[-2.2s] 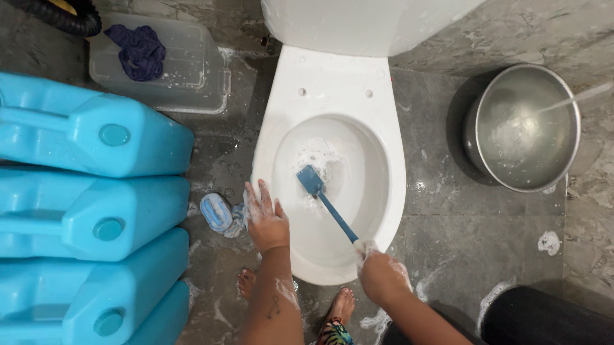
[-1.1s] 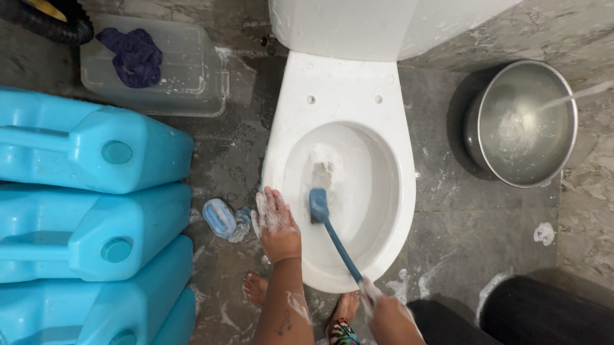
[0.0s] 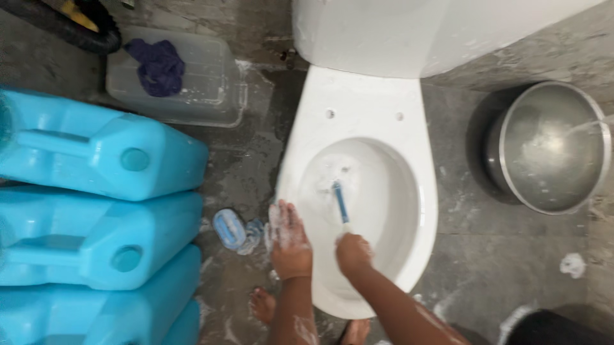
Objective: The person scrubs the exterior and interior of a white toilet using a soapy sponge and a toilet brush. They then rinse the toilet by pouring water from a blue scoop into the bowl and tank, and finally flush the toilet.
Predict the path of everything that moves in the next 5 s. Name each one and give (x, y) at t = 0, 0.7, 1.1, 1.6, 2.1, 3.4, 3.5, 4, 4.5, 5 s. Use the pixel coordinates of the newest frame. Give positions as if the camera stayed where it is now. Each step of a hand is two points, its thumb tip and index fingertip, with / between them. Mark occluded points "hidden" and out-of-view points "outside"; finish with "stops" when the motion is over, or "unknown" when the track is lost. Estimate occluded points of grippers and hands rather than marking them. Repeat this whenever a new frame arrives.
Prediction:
blue toilet brush with white grip: (342, 209) (348, 225) (349, 224) (348, 219) (356, 218) (392, 232) (402, 203) (373, 240) (377, 245) (405, 209)
left hand: (297, 217)/(291, 201) (294, 216)/(291, 197) (295, 215)/(291, 198) (293, 217)/(291, 197) (291, 218)/(290, 197) (292, 224)/(292, 198) (295, 231)/(293, 206) (303, 243)/(297, 219) stops
right hand: (341, 233)/(347, 239) (357, 252)/(358, 253) (356, 252)/(361, 245) (358, 252)/(358, 246) (369, 245)/(377, 253) (449, 272)/(431, 243) (447, 245)/(430, 215) (406, 279)/(402, 255) (414, 289)/(409, 274) (452, 248)/(438, 218)

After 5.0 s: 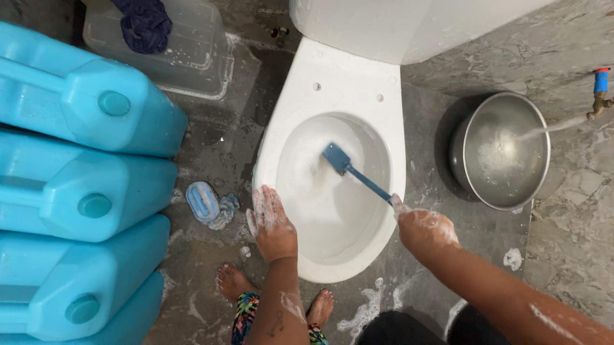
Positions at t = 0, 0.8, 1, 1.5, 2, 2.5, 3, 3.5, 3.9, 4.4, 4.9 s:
blue toilet brush with white grip: (371, 185) (367, 222) (382, 187) (320, 210) (307, 219) (309, 231) (312, 196) (352, 194) (359, 209) (342, 189) (325, 225)
left hand: (277, 211)/(274, 190) (275, 208)/(272, 187) (275, 208)/(272, 186) (274, 206)/(272, 181) (270, 203)/(268, 179) (268, 210)/(270, 181) (268, 213)/(269, 182) (267, 211)/(269, 182) (264, 211)/(269, 184) (184, 264)/(180, 235) outside/(131, 335)
right hand: (409, 221)/(399, 195) (403, 255)/(407, 252) (421, 225)/(411, 199) (343, 240)/(337, 241) (324, 243)/(314, 250) (320, 259)/(314, 259) (329, 225)/(310, 231) (361, 225)/(347, 225) (360, 234)/(343, 239) (344, 250)/(347, 239) (352, 283)/(350, 261)

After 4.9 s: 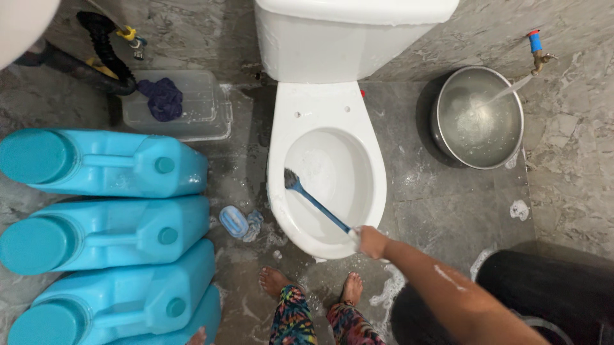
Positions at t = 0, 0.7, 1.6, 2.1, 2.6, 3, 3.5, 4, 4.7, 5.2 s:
blue toilet brush with white grip: (325, 211) (345, 153) (379, 179) (376, 221) (353, 232) (363, 241) (351, 244) (326, 204) (327, 203) (314, 178)
left hand: (219, 328)/(211, 311) (221, 314)/(206, 295) (254, 252)/(234, 237) (296, 238)/(284, 230) (297, 238)/(277, 205) (313, 239)/(276, 191) (312, 241)/(278, 192) (308, 240)/(275, 191) stops
right hand: (352, 246)/(349, 232) (381, 165)/(374, 151) (413, 188)/(407, 177) (413, 222)/(413, 215) (379, 249)/(373, 238) (391, 256)/(391, 249) (374, 253)/(372, 245) (349, 220)/(346, 222) (351, 219)/(344, 222) (326, 190)/(311, 192)

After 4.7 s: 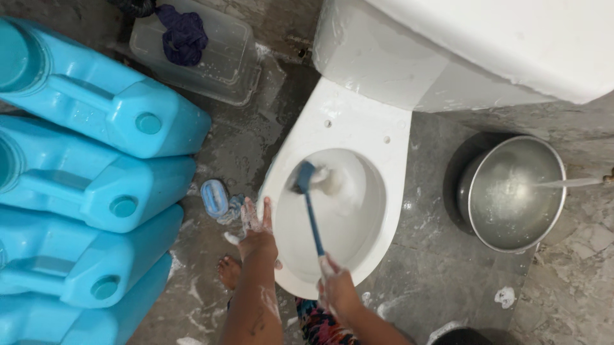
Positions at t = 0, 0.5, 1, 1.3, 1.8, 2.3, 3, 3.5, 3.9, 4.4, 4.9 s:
blue toilet brush with white grip: (316, 233) (315, 210) (318, 231) (361, 281) (366, 176) (371, 182) (370, 225) (349, 188) (351, 165) (357, 156) (355, 164)
left hand: (278, 271)/(263, 198) (275, 272)/(262, 199) (275, 268)/(266, 197) (260, 250)/(269, 197) (263, 254)/(270, 200) (261, 251)/(266, 198) (261, 247)/(267, 194) (257, 248)/(267, 194) (260, 244)/(266, 192) stops
right hand: (335, 266)/(326, 262) (323, 231)/(304, 225) (334, 253)/(317, 254) (396, 291)/(391, 277) (412, 197)/(397, 173) (429, 212)/(403, 185) (403, 243)/(411, 241) (382, 195)/(386, 183) (407, 178)/(395, 160) (406, 159)/(392, 148) (395, 171)/(394, 168)

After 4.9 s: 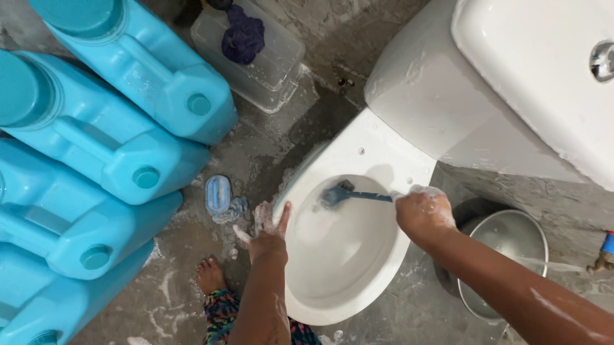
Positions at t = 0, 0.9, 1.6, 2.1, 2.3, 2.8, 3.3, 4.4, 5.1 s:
blue toilet brush with white grip: (374, 196) (349, 268) (319, 274) (297, 228) (305, 222) (295, 233) (296, 241) (300, 220) (291, 243)
left hand: (265, 249)/(286, 200) (263, 254)/(282, 196) (267, 266)/(272, 189) (261, 264)/(264, 185) (259, 263)/(262, 185) stops
right hand: (411, 212)/(409, 209) (373, 291)/(373, 301) (327, 309)/(326, 316) (292, 250)/(290, 245) (300, 237)/(297, 233) (291, 252)/(286, 258) (291, 268)/(289, 270) (296, 233)/(292, 238) (287, 282)/(286, 287)

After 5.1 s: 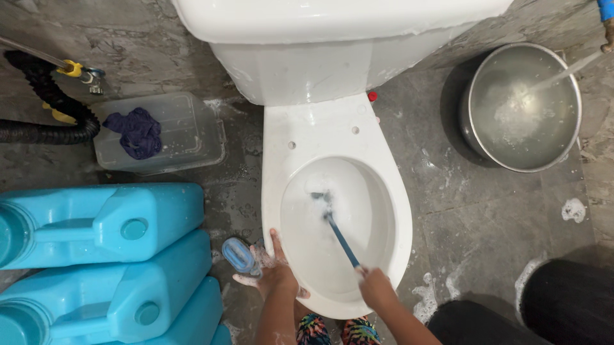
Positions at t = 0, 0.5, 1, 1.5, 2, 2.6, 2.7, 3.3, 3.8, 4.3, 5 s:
blue toilet brush with white grip: (343, 242) (343, 237) (336, 215) (355, 251) (347, 218) (375, 278) (376, 283) (388, 275) (363, 308) (184, 245) (180, 242)
left hand: (312, 297)/(270, 229) (313, 295)/(269, 229) (311, 297)/(269, 227) (311, 294)/(269, 226) (310, 290)/(270, 222) (314, 300)/(279, 256) (314, 302)/(279, 266) (321, 323)/(285, 295) (290, 326)/(254, 302) (212, 308)/(181, 285) (193, 300)/(167, 278)
right hand: (364, 279)/(367, 282) (355, 260)/(358, 262) (344, 224)/(338, 230) (367, 274)/(367, 275) (355, 234)/(362, 238) (396, 300)/(397, 296) (402, 303)/(401, 295) (410, 300)/(410, 287) outside/(409, 310) (205, 249)/(211, 245) (205, 259)/(208, 255)

